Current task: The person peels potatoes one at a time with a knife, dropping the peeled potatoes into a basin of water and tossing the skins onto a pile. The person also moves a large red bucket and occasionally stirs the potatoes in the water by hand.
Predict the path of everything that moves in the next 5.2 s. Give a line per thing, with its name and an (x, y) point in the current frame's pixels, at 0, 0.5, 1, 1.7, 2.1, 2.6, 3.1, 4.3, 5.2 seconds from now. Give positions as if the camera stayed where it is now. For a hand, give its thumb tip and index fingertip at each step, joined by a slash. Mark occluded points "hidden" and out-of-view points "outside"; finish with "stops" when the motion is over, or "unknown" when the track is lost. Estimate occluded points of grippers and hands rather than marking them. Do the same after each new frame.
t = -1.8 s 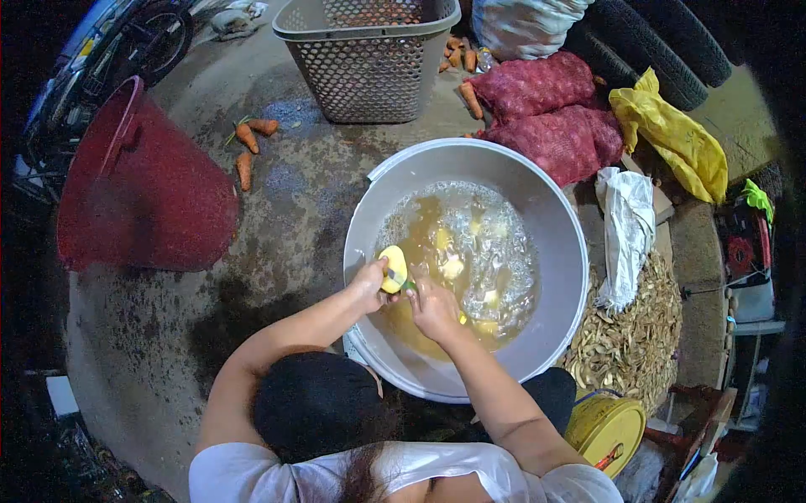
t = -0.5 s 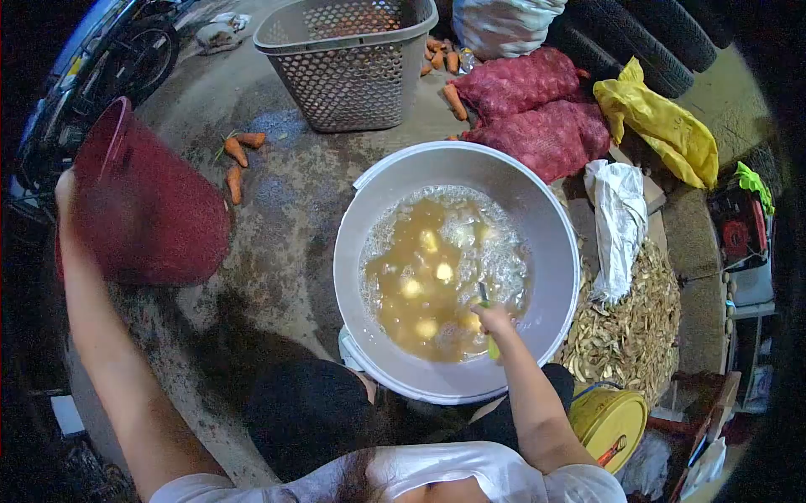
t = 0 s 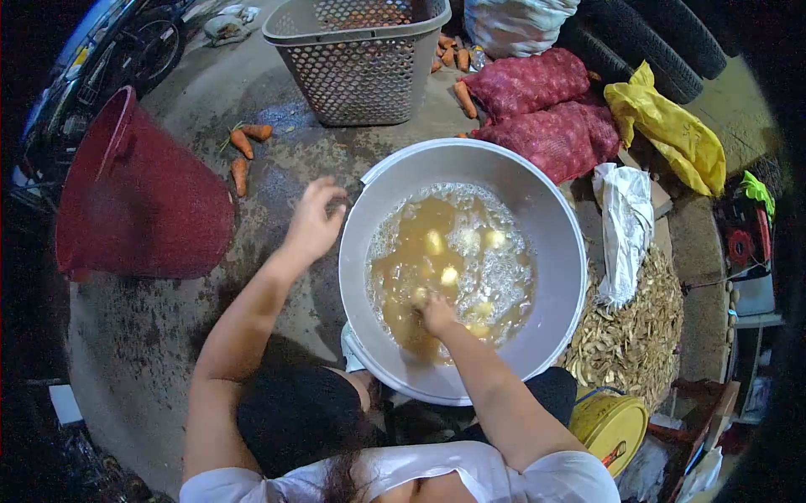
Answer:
knife with yellow-green handle: (470, 324) (441, 321) (495, 328) (464, 331) (441, 334) (446, 330) (451, 327) (448, 298) (431, 292)
round peeled potato: (421, 297) (419, 302) (387, 279) (363, 275) (390, 306) (374, 295) (377, 303) (371, 294) (385, 300)
round peeled potato: hidden hidden hidden hidden hidden hidden hidden (384, 271) (399, 278)
left hand: (341, 208)/(341, 195) (405, 313)/(416, 288) (385, 264)/(403, 272) (377, 266)/(373, 262) (403, 322)/(413, 296) (387, 301)/(387, 288) (389, 313)/(397, 290) (375, 257)/(394, 269) (386, 264)/(402, 271)
right hand: (424, 320)/(417, 297) (435, 296)/(420, 298) (507, 295)/(505, 297) (426, 345)/(419, 333) (434, 310)/(421, 305) (451, 273)/(454, 265) (449, 295)/(451, 293) (435, 293)/(448, 283) (425, 277)/(429, 268)

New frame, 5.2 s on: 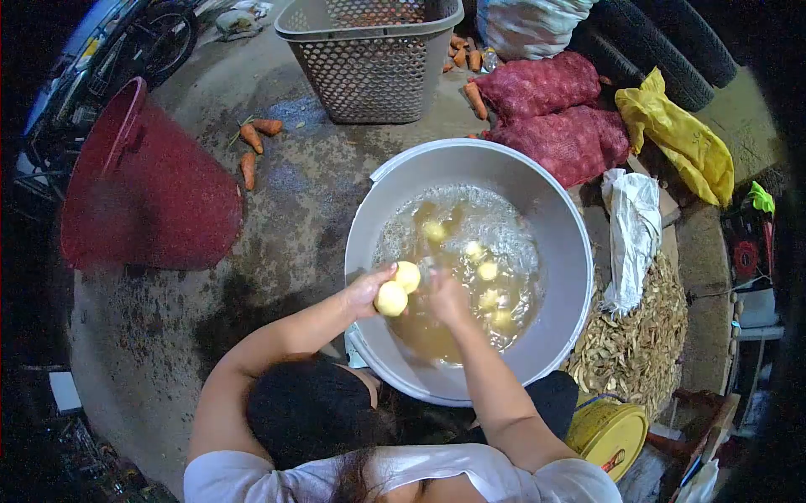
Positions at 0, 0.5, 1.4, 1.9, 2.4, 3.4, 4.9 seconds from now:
knife with yellow-green handle: (436, 292) (424, 287) (446, 304) (472, 317) (452, 365) hidden hidden
round peeled potato: (390, 298) (393, 299) (394, 303) (223, 181) hidden hidden hidden
round peeled potato: (405, 277) (409, 276) (424, 279) (202, 146) (58, 178) hidden hidden
oblong peeled potato: hidden hidden hidden hidden hidden (393, 301) (382, 313)
left hand: (392, 261)/(409, 270) (397, 263)/(414, 274) (414, 273)/(417, 252) (200, 148)/(206, 137) (66, 171)/(58, 168) (205, 155)/(197, 137) (400, 302)/(402, 300)
right hand: (431, 276)/(436, 268) (423, 287)/(429, 263) (436, 265)/(432, 286) (455, 300)/(454, 311) (429, 358)/(430, 365) (439, 344)/(441, 335) (469, 323)/(473, 312)

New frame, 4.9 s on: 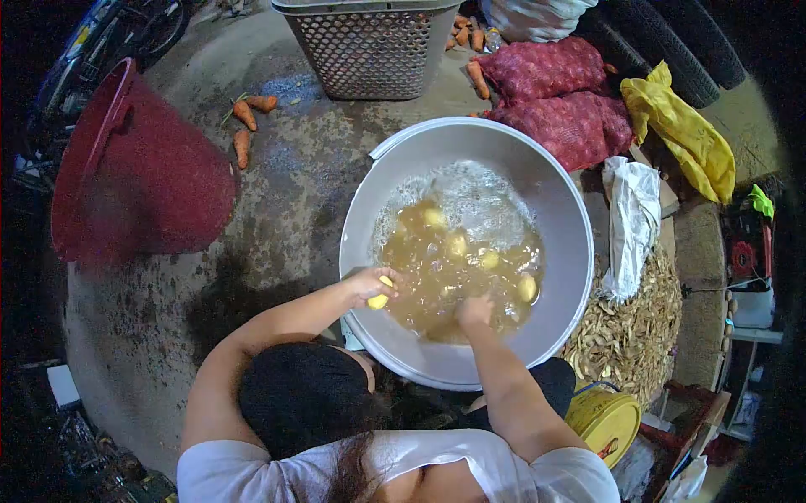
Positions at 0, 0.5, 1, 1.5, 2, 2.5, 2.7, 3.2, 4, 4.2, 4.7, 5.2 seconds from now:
knife with yellow-green handle: hidden (426, 308) hidden hidden hidden (466, 285) (469, 297) (475, 325) (547, 375) (566, 388) (611, 419) (611, 419)
oblong peeled potato: (379, 294) (376, 298) (372, 302) (374, 292) (379, 294) (354, 277) (225, 192) (68, 157) hidden hidden hidden hidden
round peeled potato: hidden (408, 285) (396, 277) (395, 266) (399, 272) (380, 245) (216, 139) hidden hidden hidden hidden hidden
left hand: (399, 284)/(401, 282) (416, 302)/(411, 266) (395, 277)/(404, 277) (385, 255)/(396, 256) (396, 260)/(400, 267) (371, 238)/(380, 236) (208, 143)/(203, 130) (67, 157)/(58, 151) (401, 174)/(413, 158) (413, 230)/(423, 217) (377, 248)/(378, 245) (387, 247)/(386, 239)
right hand: (468, 305)/(472, 295) (420, 270)/(415, 278) (508, 261)/(518, 257) (479, 286)/(484, 274) (411, 270)/(408, 266) (461, 256)/(459, 265) (498, 283)/(506, 288) (479, 310)/(484, 316) (625, 411)/(624, 421) (643, 387)/(648, 393) (484, 224)/(494, 221) (444, 258)/(448, 245)

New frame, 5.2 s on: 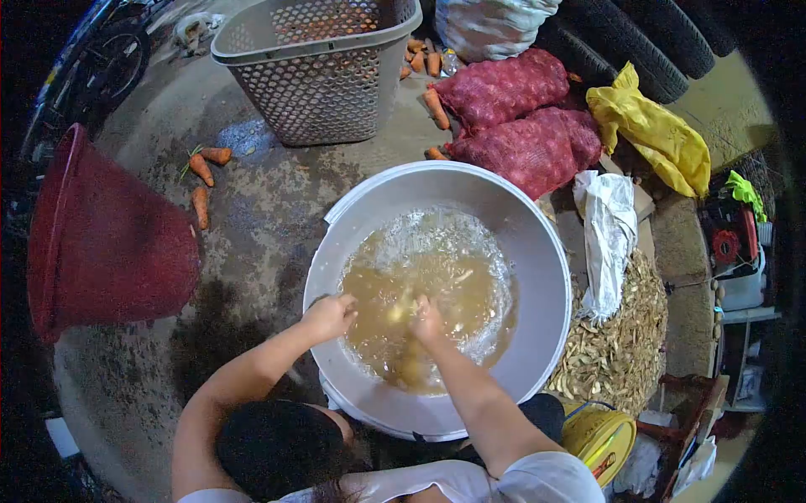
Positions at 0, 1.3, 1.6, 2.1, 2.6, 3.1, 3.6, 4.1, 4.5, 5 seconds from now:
oval peeled potato: hidden (347, 314) (346, 314) (345, 317) (345, 318) (346, 319) (346, 320) (347, 322) (348, 324) (360, 329)
small peeled potato: hidden (418, 319) (433, 320) (436, 306) hidden hidden hidden hidden hidden hidden
left hand: (353, 314)/(352, 305) (353, 309)/(351, 300) (354, 309)/(352, 301) (353, 312)/(349, 301) (353, 314)/(349, 302) (355, 314)/(347, 302) (355, 317)/(349, 305) (357, 320)/(351, 310) (347, 305)/(354, 310) (360, 315)/(369, 305)
right hand: (415, 312)/(418, 298) (420, 307)/(426, 309) (435, 294)/(415, 303) (435, 307)/(427, 293) (477, 298)/(495, 294) (459, 325)/(460, 314) (424, 361)/(422, 350) (465, 334)/(471, 333) (404, 382)/(400, 366) (426, 366)/(424, 343)

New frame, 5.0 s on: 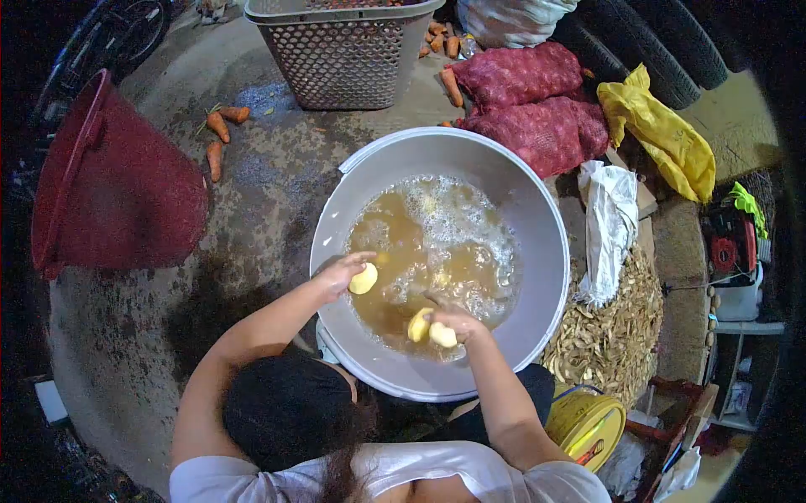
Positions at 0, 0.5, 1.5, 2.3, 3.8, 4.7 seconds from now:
oblong yellow peeled potato: (419, 324) (382, 294) hidden (29, 175) hidden hidden
pale peeled potato: (443, 333) (410, 313) (437, 268) hidden hidden hidden
small peeled potato: hidden hidden hidden hidden (384, 287) (338, 296)
left hand: (364, 263)/(374, 256) (388, 319)/(387, 278) unknown
right hand: (425, 318)/(424, 298) (396, 280)/(387, 294) (452, 250)/(436, 253) (439, 280)/(450, 272) (377, 288)/(379, 289) (365, 258)/(371, 243)

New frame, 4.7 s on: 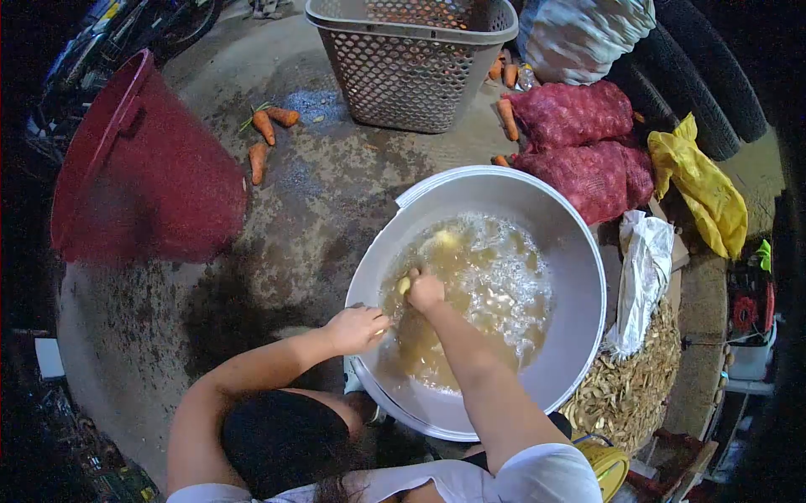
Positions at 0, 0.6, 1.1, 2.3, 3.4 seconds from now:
small peeled potato: (404, 285) (481, 240) hidden (444, 345) (427, 309)
left hand: (379, 336)/(387, 325) (380, 336)/(384, 326) (378, 336)/(386, 325) (446, 368)/(452, 345) (434, 324)/(425, 312)
right hand: (407, 291)/(414, 275) (474, 240)/(469, 235) (425, 260)/(427, 245) (459, 332)/(439, 348) (460, 412)/(470, 401)

